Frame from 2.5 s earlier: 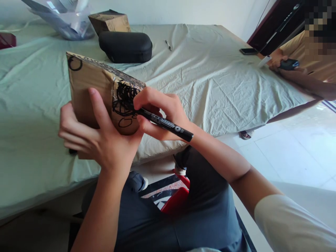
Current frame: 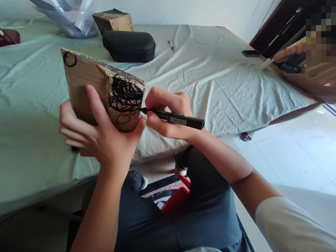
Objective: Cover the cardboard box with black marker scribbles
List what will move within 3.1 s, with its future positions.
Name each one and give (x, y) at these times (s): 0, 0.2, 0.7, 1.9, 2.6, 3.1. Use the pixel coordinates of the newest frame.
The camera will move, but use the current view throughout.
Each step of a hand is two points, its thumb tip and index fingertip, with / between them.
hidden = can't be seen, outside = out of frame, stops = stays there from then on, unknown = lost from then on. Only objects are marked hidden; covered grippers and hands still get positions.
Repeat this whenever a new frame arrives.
cardboard box with black scribbles: (101, 94) (101, 94) (95, 97) (95, 100) stops
black marker pen: (173, 118) (177, 116) (187, 88) (180, 107) (174, 105) (170, 103)
left hand: (150, 122)/(85, 88) (151, 121)/(87, 88) (145, 122)/(75, 87) (131, 116)/(63, 85) stops
right hand: (151, 115)/(151, 115) (154, 110)/(153, 112) (164, 71)/(166, 83) (181, 108)/(178, 106) (175, 107)/(170, 103) (165, 102)/(164, 101)

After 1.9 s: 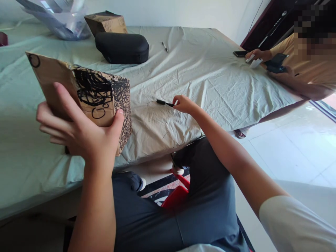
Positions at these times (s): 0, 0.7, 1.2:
black marker pen: (175, 106) (169, 105) (165, 103)
right hand: (175, 108)/(172, 106) (169, 107)/(164, 103) (160, 102)/(159, 101)

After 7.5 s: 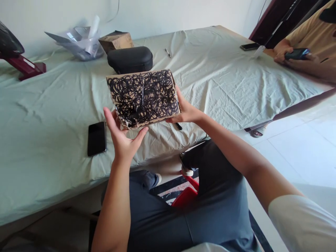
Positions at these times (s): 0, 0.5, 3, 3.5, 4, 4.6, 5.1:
cardboard box with black scribbles: (143, 99) (144, 103) hidden (118, 123) (120, 123) (122, 121) (142, 123)
black marker pen: (178, 125) (178, 125) (178, 125) (171, 110) (170, 109) (167, 106) (161, 85)
small black marker cap: hidden hidden (168, 112) (164, 108) (162, 107) (161, 110) (161, 110)
right hand: (166, 124)/(164, 78) (166, 126)/(162, 81) (162, 104)/(157, 106) (167, 111)/(168, 111) (164, 109)/(164, 111) (165, 103)/(163, 105) (147, 91)/(155, 86)

